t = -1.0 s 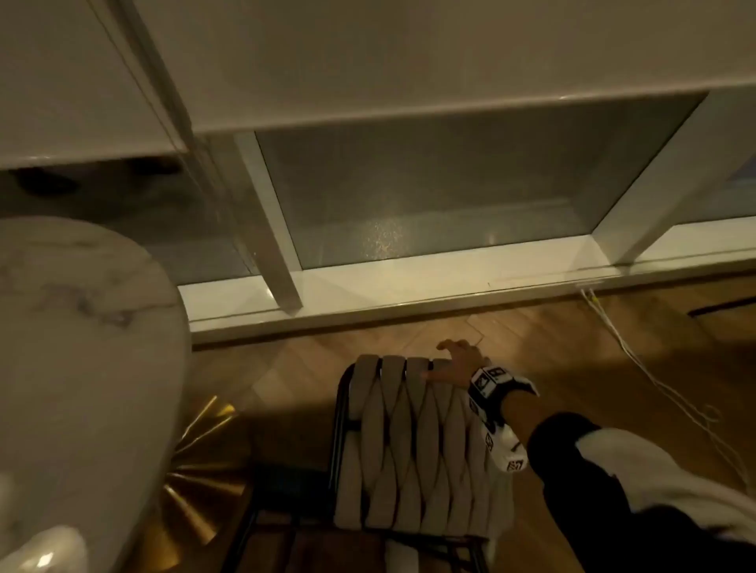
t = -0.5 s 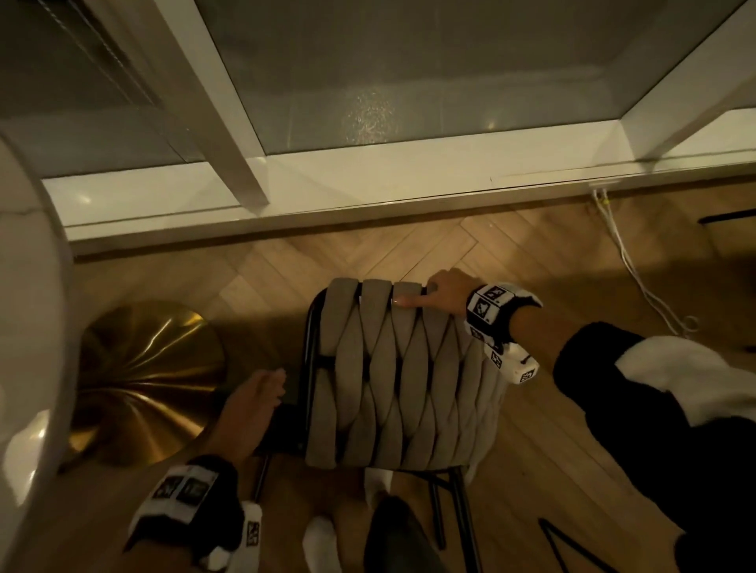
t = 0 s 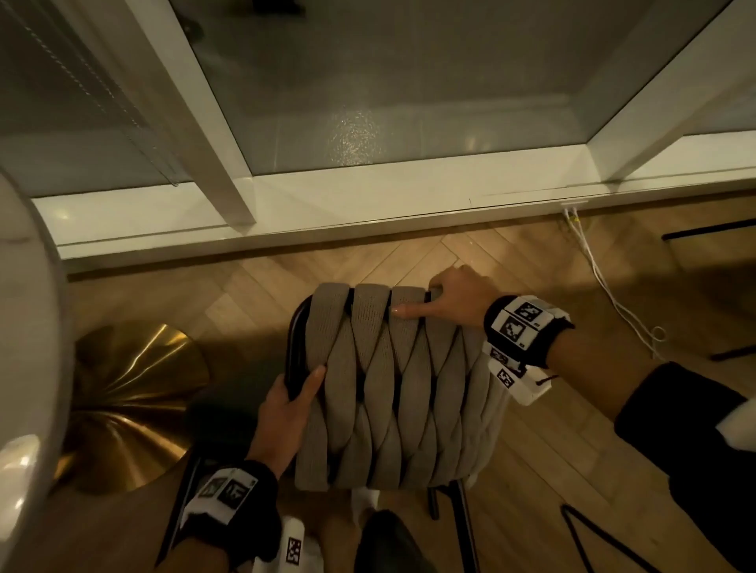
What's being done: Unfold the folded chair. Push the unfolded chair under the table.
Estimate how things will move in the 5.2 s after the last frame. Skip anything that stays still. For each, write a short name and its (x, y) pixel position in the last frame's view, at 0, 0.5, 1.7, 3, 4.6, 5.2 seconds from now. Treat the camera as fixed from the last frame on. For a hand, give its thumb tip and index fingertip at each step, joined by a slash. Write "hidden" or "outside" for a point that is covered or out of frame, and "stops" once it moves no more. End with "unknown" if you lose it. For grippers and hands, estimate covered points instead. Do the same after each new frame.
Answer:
woven-back chair with green seat: (372, 396) (370, 304) (368, 556) hidden hidden (285, 394)
left hand: (322, 368)/(315, 357) (307, 315)/(299, 288) outside unknown
right hand: (394, 311)/(442, 312) (414, 255)/(475, 240) outside unknown

